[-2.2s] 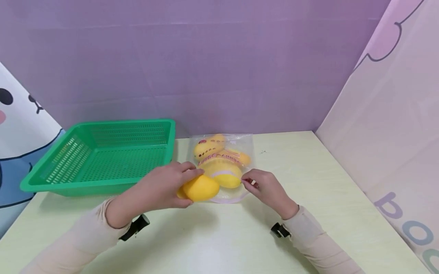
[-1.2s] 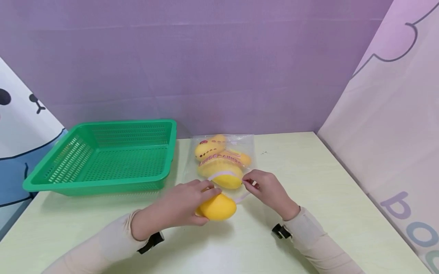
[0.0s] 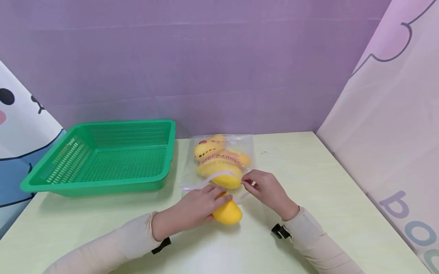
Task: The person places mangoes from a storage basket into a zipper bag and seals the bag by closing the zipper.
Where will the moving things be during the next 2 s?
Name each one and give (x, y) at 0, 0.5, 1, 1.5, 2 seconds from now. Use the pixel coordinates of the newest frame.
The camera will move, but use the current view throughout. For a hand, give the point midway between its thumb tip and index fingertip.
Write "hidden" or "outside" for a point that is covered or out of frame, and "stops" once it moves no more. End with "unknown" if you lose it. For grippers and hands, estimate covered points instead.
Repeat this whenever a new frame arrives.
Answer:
yellow mango: (225, 210) (227, 201) (227, 196) (229, 193) hidden
left hand: (220, 209) (222, 201) (223, 191) (226, 187) unknown

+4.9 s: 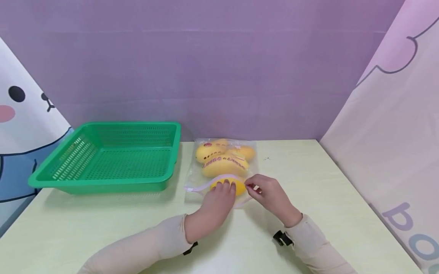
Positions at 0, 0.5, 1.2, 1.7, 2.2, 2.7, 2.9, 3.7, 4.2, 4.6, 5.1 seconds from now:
left hand: (229, 192) (207, 200) (181, 203) (186, 200) (192, 204) (192, 203) (191, 203) (191, 204) (191, 205) (189, 203) (189, 202)
right hand: (245, 188) (244, 191) (248, 195) (251, 195) (258, 194) (239, 205) (227, 213) (200, 202) stops

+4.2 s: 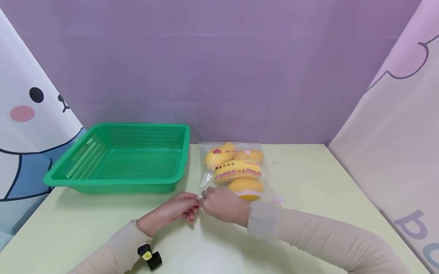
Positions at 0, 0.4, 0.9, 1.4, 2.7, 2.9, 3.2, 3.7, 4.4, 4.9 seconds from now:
right hand: (206, 205) (204, 204) (205, 204) (204, 205) (220, 204) (223, 204) (227, 203) (233, 203) (239, 202) (244, 202)

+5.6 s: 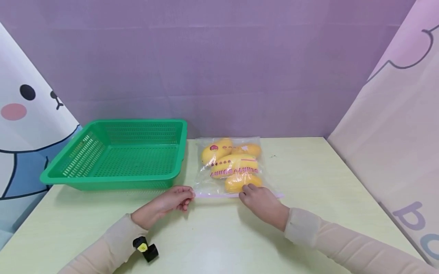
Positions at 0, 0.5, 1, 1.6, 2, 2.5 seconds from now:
right hand: (248, 198) (254, 198) (260, 199) (274, 199) (279, 198) unknown

